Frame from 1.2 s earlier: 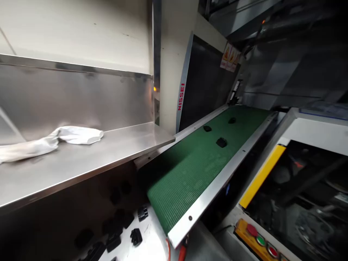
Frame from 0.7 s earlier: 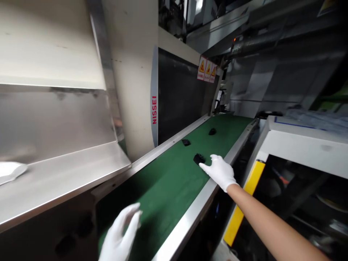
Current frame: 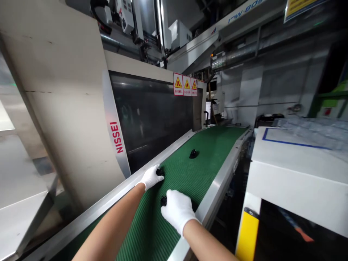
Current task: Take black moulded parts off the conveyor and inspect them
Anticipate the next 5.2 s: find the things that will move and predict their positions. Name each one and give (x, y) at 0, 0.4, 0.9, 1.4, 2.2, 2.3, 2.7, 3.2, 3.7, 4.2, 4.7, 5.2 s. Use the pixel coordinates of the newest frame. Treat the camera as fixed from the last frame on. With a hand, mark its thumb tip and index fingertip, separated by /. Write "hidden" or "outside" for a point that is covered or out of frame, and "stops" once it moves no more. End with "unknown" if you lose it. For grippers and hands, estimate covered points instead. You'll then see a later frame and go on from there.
black moulded plastic part: (164, 202) (154, 212) outside outside hidden hidden hidden hidden hidden hidden hidden hidden
black moulded plastic part: (160, 173) (147, 187) (114, 236) outside hidden hidden hidden hidden hidden hidden hidden hidden
left hand: (162, 177)/(159, 165) (156, 189)/(148, 183) (115, 228)/(119, 227) outside unknown
right hand: (167, 206)/(168, 201) (161, 210)/(163, 210) outside/(130, 258) outside unknown

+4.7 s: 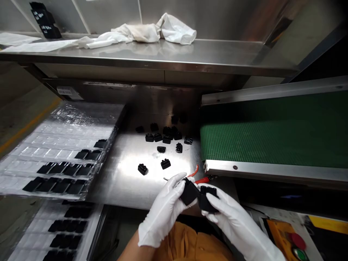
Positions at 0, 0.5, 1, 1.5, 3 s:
black moulded plastic part: (208, 199) (181, 222) (132, 216) (97, 211) (94, 200)
black moulded plastic part: (189, 192) (154, 218) (117, 233) (58, 217) (67, 205)
left hand: (185, 181)/(188, 174) (160, 211)/(159, 199) (117, 225)/(127, 209) (60, 199)/(77, 201) (68, 201)/(86, 189)
right hand: (207, 193)/(199, 190) (175, 222)/(174, 214) unknown

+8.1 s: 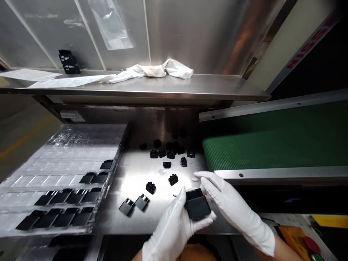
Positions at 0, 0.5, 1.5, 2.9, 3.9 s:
black moulded plastic part: (197, 204) (176, 211) (158, 223) (145, 222) (160, 210)
left hand: (186, 186)/(202, 185) (165, 193)/(184, 191) (164, 223)/(165, 227) (136, 208)/(148, 223) (153, 218)/(157, 214)
right hand: (202, 179)/(194, 176) (183, 205)/(183, 195) (159, 221)/(160, 224) (151, 216)/(154, 215) (157, 213)/(156, 210)

